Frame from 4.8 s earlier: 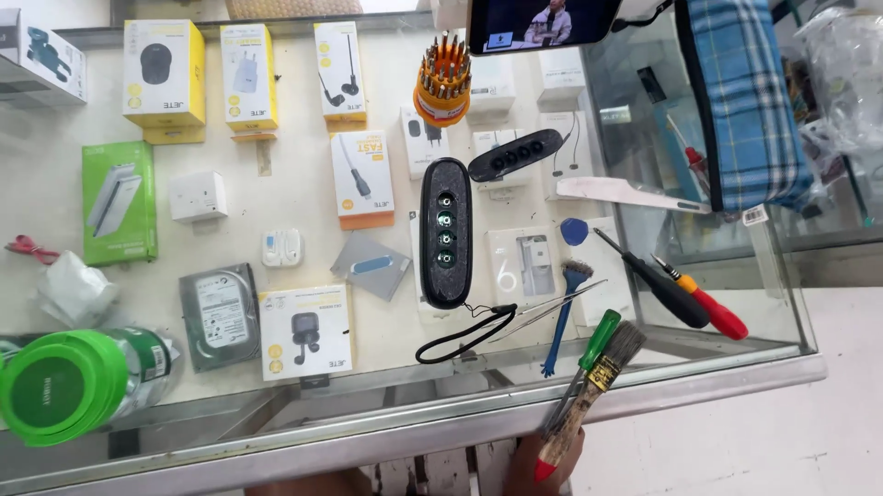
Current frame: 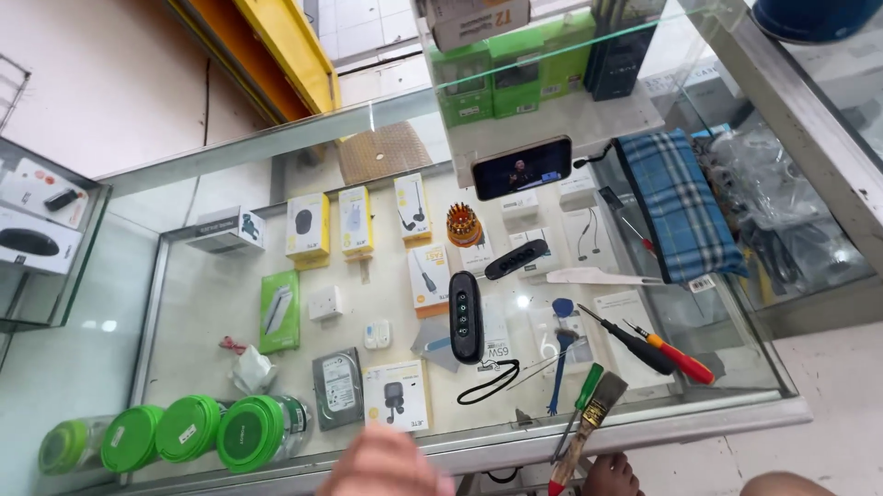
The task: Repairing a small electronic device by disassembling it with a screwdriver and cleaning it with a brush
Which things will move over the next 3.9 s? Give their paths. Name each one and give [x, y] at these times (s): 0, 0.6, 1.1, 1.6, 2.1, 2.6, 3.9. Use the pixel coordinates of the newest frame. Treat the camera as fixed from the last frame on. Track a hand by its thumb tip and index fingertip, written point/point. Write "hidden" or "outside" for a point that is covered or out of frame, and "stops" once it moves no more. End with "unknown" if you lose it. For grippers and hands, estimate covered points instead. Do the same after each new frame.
black oval speaker with wrist strap: [465, 317] [465, 317] [457, 304] [456, 308] [454, 293] [452, 302] [463, 324]
white plastic knife: [603, 277] [603, 277] [603, 277] [603, 277] [593, 276] [568, 290] [539, 322]
left hand: [419, 481]/[418, 470] [479, 374]/[464, 257] [477, 354]/[446, 251] [479, 358]/[441, 255] [460, 341]/[443, 255] [458, 364]/[438, 250] [475, 370]/[459, 278]
right hand: [607, 457]/[610, 458] [689, 349]/[690, 346] unknown

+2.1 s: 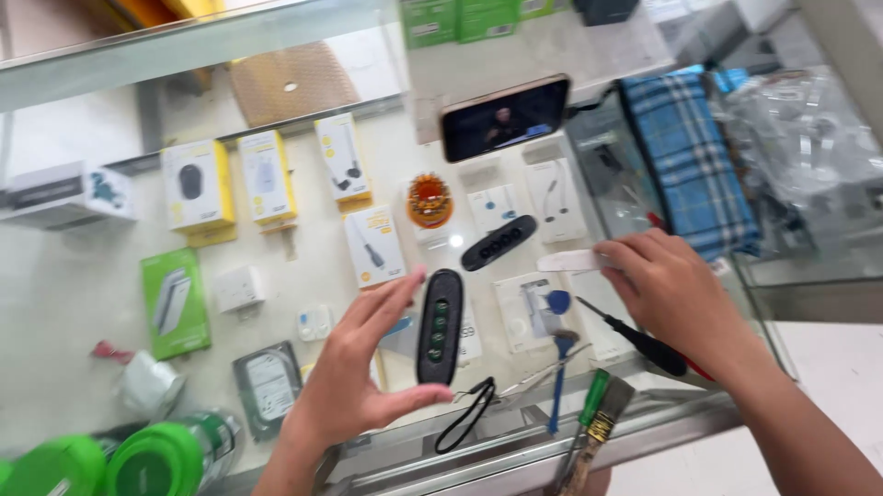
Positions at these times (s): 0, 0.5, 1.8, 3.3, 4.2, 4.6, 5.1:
black oval speaker with wrist strap: [440, 328] [432, 333] [446, 357] stops
white plastic knife: [585, 260] [566, 286] [541, 340] [530, 357] [535, 356] stops
left hand: [454, 399]/[419, 271] [448, 422]/[406, 256] [467, 417]/[437, 294] [471, 409]/[424, 294] [476, 406]/[422, 293] [479, 402]/[423, 291] [477, 395]/[423, 292]
right hand: [609, 275]/[602, 254] [591, 308]/[570, 278] [536, 334]/[516, 339] [483, 359]/[489, 341] [476, 365]/[493, 345] [490, 363]/[494, 341] [483, 336]/[491, 340]

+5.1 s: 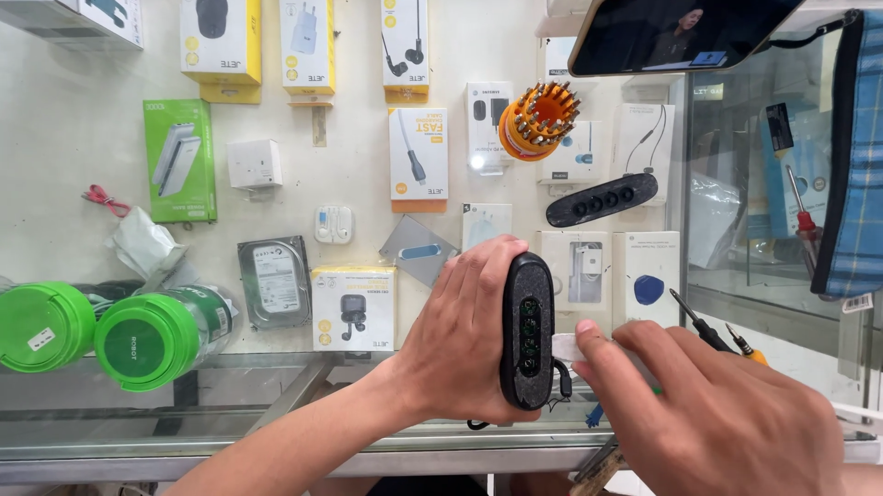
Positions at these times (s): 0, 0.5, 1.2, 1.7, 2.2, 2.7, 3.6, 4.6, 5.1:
black oval speaker with wrist strap: [528, 332] [529, 332] [523, 333] [525, 331] [533, 349] [528, 335] [519, 351] [513, 348] [511, 345]
white plastic knife: [637, 364] [640, 347] [607, 344] [606, 376] [613, 348] [627, 357] [614, 352] [599, 360] [598, 341]
left hand: [548, 385]/[519, 250] [552, 386]/[516, 252] [553, 397]/[517, 255] [552, 393]/[517, 255] [530, 415]/[549, 270] [530, 406]/[535, 253] [542, 408]/[526, 284] [550, 417]/[522, 278] [530, 418]/[537, 277]
right hand: [598, 334]/[604, 340] [606, 360]/[599, 331] [569, 342]/[560, 364] [567, 362]/[567, 393] [559, 360]/[607, 394] [567, 374]/[574, 347] [556, 357]/[570, 325] [550, 353]/[560, 325] [554, 356]/[561, 327]

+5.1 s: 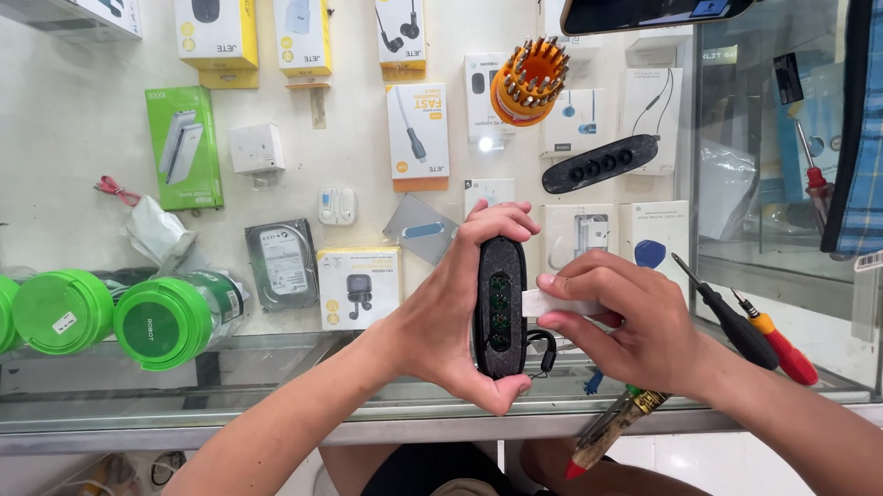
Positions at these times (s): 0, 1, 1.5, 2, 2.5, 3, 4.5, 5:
black oval speaker with wrist strap: [499, 309] [522, 324] [520, 314] [517, 311] [523, 317] [519, 317] [507, 309] [514, 317]
white plastic knife: [590, 304] [590, 321] [612, 335] [599, 379] [593, 369] [575, 346] [569, 330] [569, 332]
left hand: [520, 380]/[523, 239] [536, 405]/[550, 242] [534, 420]/[539, 210] [537, 397]/[532, 225] [542, 377]/[520, 227] [543, 362]/[511, 235] [521, 307]/[496, 242] [536, 329]/[506, 246]
right hand: [547, 321]/[553, 292] [597, 347]/[596, 310] [623, 353]/[612, 339] [584, 356]/[579, 348] [584, 365]/[593, 359] [576, 352]/[601, 355] [583, 344]/[590, 342] [567, 334]/[581, 345]

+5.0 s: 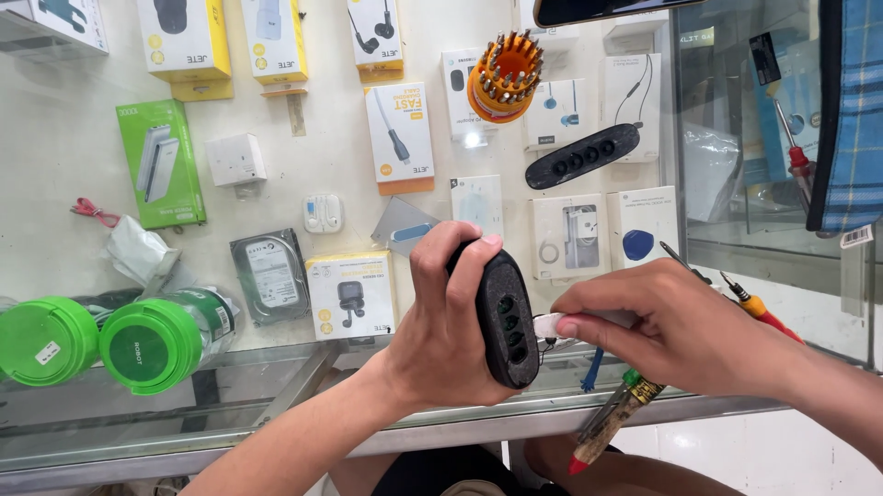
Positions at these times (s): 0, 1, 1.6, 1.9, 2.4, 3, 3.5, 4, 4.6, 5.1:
black oval speaker with wrist strap: [505, 317] [494, 257] [502, 238] [505, 240] [505, 242] [502, 240] [504, 274] [503, 279] stops
white plastic knife: [563, 327] [743, 188] stops
red and yellow screwdriver: [768, 318] [768, 318] [768, 318] [788, 320] [767, 258] [683, 290] [635, 311] [623, 313] [601, 328] [589, 313]
left hand: [529, 327]/[492, 245] [539, 312]/[470, 163] [516, 319]/[489, 162] [518, 321]/[490, 165] [517, 327]/[491, 164] [508, 350]/[490, 153] [516, 352]/[496, 185] [512, 351]/[499, 194] [516, 360]/[497, 206] [514, 346]/[495, 210]
right hand: [560, 329]/[575, 339] [702, 296]/[675, 283] [764, 289]/[767, 276] [770, 318]/[772, 295] [749, 254]/[743, 226] [659, 284]/[616, 258] [604, 322]/[556, 303] [588, 323]/[550, 313] [589, 315]/[557, 317] [597, 297]/[580, 332]

